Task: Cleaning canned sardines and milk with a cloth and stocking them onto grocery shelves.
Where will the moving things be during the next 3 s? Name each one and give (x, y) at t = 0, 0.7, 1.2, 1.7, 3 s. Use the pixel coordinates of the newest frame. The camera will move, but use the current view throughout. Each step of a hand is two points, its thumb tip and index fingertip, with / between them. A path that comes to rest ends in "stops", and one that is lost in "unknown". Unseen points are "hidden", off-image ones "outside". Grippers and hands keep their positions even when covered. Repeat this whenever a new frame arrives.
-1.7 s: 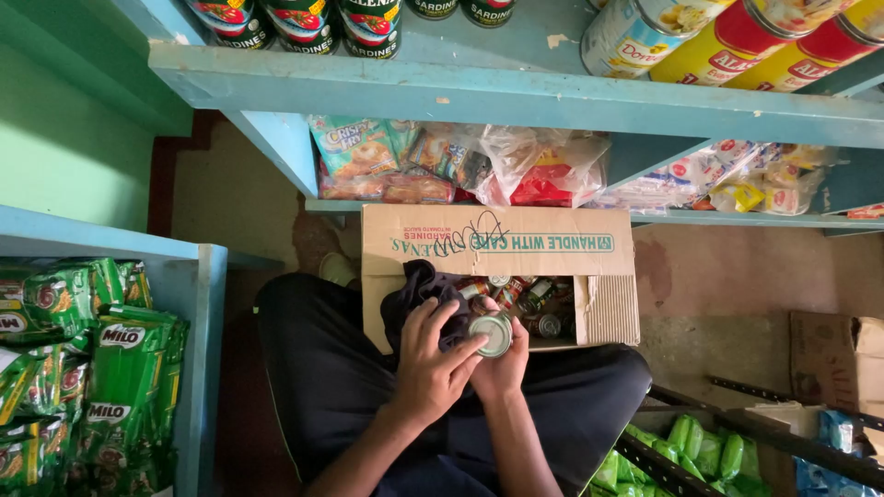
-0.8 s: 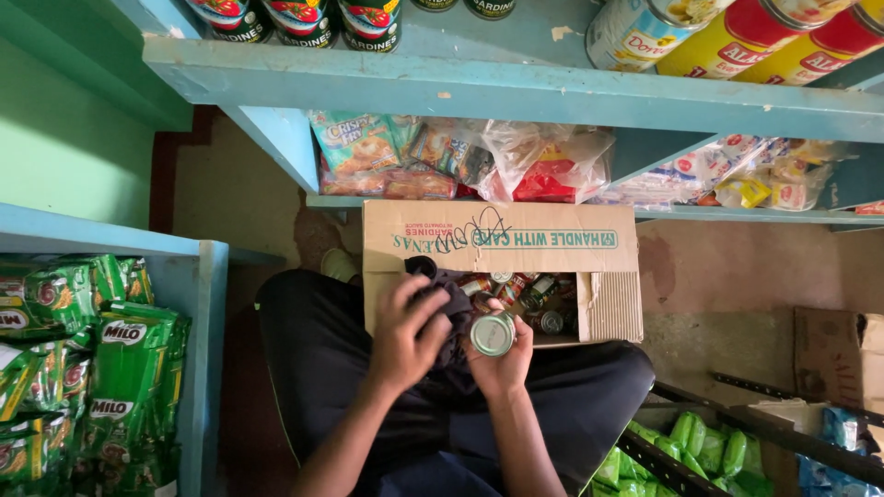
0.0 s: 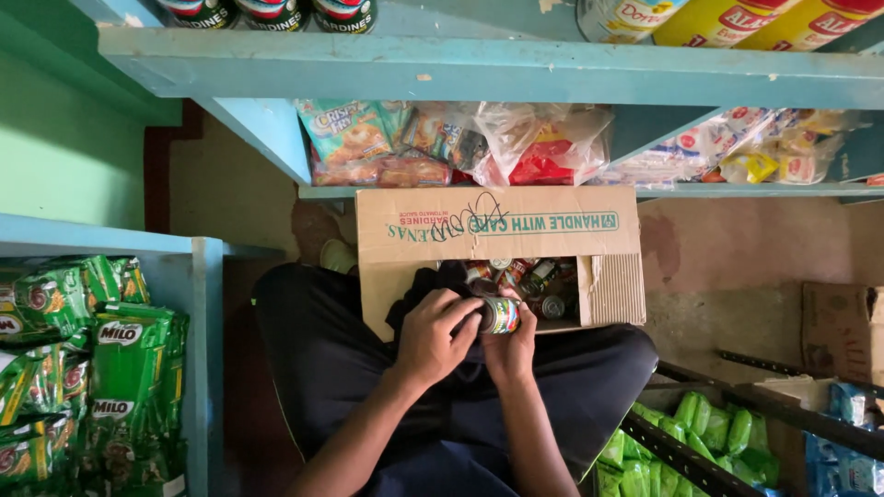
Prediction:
dark cloth: (431, 293) (428, 293) (426, 291) (424, 292) (405, 279)
green sardine can: (499, 315) (500, 315) (500, 317) (500, 316) (482, 302)
left hand: (477, 317)/(477, 301) (476, 316)/(478, 304) (472, 310)/(470, 299) (475, 312)/(475, 303) (474, 324)/(462, 275)
right hand: (525, 303)/(504, 290) (526, 303)/(509, 292) (525, 306)/(511, 295) (526, 305)/(511, 294) (484, 335)/(509, 267)

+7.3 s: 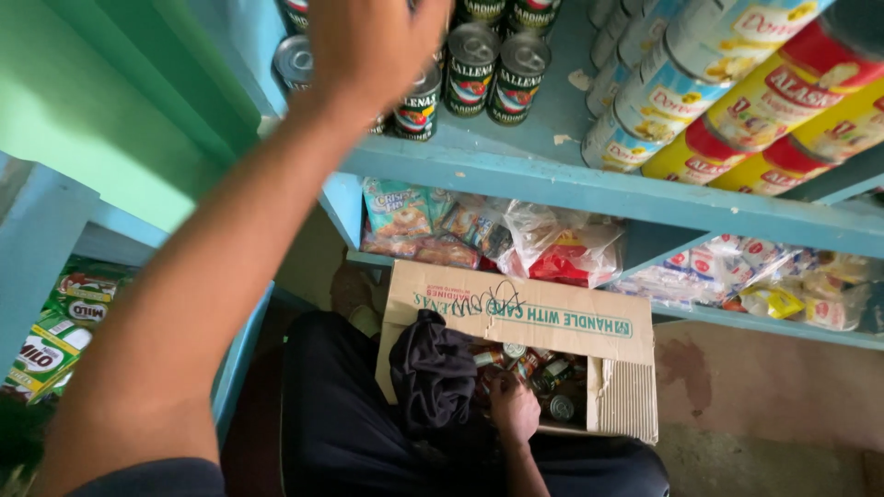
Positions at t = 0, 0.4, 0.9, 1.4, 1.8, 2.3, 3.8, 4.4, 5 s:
dark cloth: (432, 370) (432, 370) (455, 342) (443, 348) (449, 380) (431, 381) stops
right hand: (497, 374)/(499, 376) (492, 375)/(496, 374) (478, 375)/(480, 363) (480, 406)/(492, 372) (494, 387)/(486, 372) (485, 356)/(500, 329) (484, 327)/(482, 338) (492, 387)/(504, 363) (519, 383)/(535, 353)

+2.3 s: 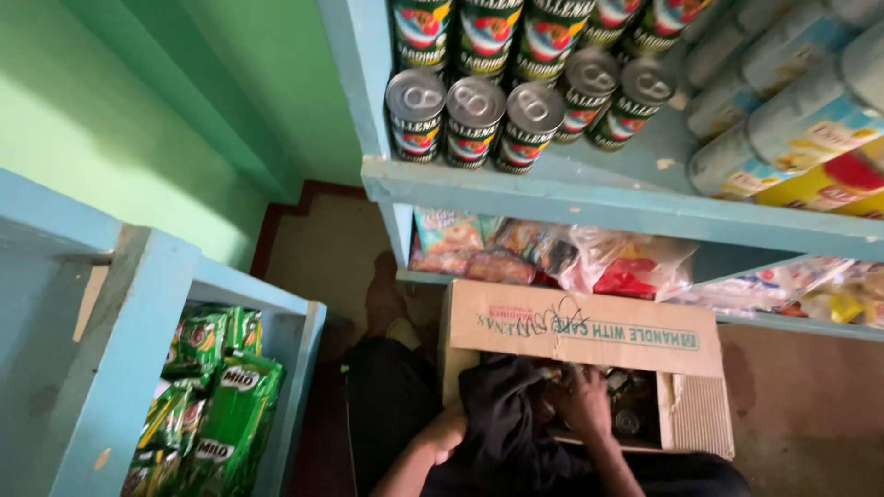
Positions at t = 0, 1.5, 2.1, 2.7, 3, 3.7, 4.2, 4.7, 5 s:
dark cloth: (500, 418) (505, 423) (495, 412) (500, 416) (502, 417) (496, 414) (475, 408) (468, 411) (467, 405)
red sardine can: hidden hidden hidden (606, 407) (640, 399) (601, 416) hidden hidden hidden
left hand: (483, 419)/(488, 397) (481, 417)/(488, 394) (473, 414)/(479, 390) (476, 406)/(477, 384) (478, 405)/(477, 384) (475, 404)/(472, 383) (435, 396)/(454, 393) (437, 392)/(454, 390) (429, 388)/(446, 388)
right hand: (548, 390)/(563, 362) (550, 362)/(547, 373) (550, 417)/(557, 392) (589, 420)/(603, 388) (666, 407)/(656, 348) (593, 425)/(589, 409) (549, 392)/(559, 377) (523, 377)/(527, 360) (495, 349)/(500, 327)

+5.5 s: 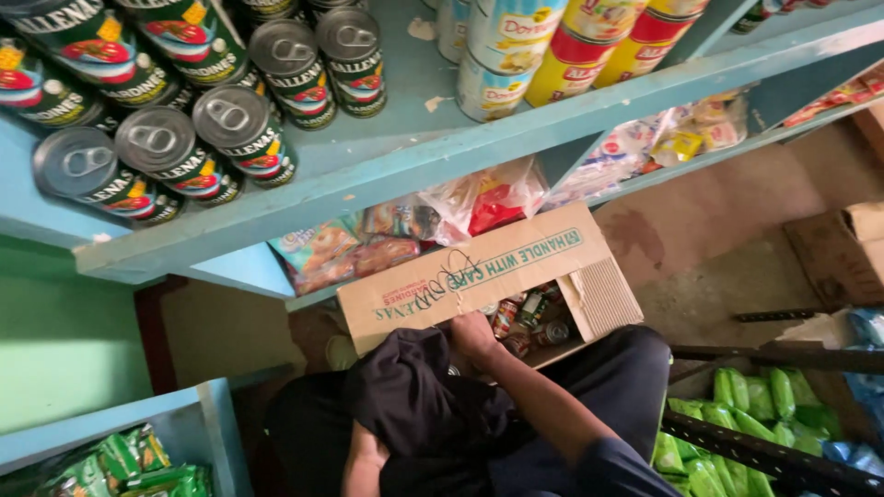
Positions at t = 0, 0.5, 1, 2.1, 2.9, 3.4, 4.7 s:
dark cloth: (414, 391) (412, 399) (409, 391) (424, 347) (421, 356) (417, 360) (420, 375)
green sardine can: hidden (526, 331) (559, 308) (465, 397) (460, 401) (459, 412) (463, 369)
left hand: (368, 395)/(389, 386) (356, 397)/(364, 387) (367, 390)/(377, 380) (451, 347)/(457, 348) (443, 369)/(450, 364) (433, 365)/(434, 355) (457, 396)/(449, 385)
right hand: (445, 327)/(441, 309) (532, 337)/(533, 303) (590, 291)/(552, 257) (476, 370)/(457, 372) (474, 378)/(457, 378) (467, 381)/(454, 391) (465, 369)/(452, 363)

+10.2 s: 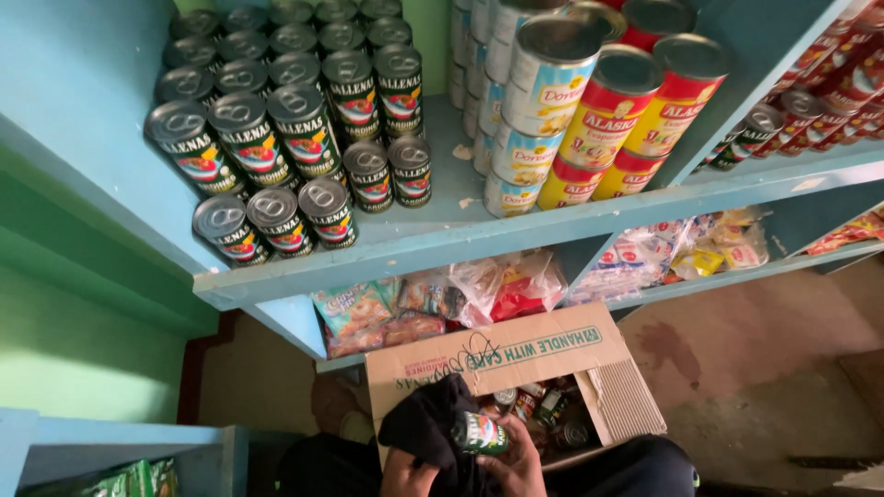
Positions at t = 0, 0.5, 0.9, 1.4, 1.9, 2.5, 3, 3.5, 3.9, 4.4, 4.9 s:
green sardine can: (482, 435) (484, 434) (485, 433) (488, 441) (484, 442) (510, 407) (491, 423) (490, 422) (516, 404) (518, 390) (510, 393)
left hand: (455, 489)/(452, 479) (457, 455)/(456, 441) (459, 455)/(458, 451) (468, 463)/(467, 450) (470, 468)/(468, 449) (436, 430)/(442, 436) (483, 431)/(473, 416) (482, 431)/(468, 409) (426, 434)/(412, 415) (432, 440)/(422, 430) (431, 440)/(421, 428)
right hand: (479, 461)/(497, 420) (480, 460)/(499, 422) (478, 457)/(500, 420) (467, 460)/(486, 415) (462, 461)/(477, 416) (482, 421)/(510, 386) (473, 431)/(483, 402) (468, 432)/(478, 401) (489, 415)/(516, 379) (550, 394)/(504, 377) (540, 396)/(504, 377)

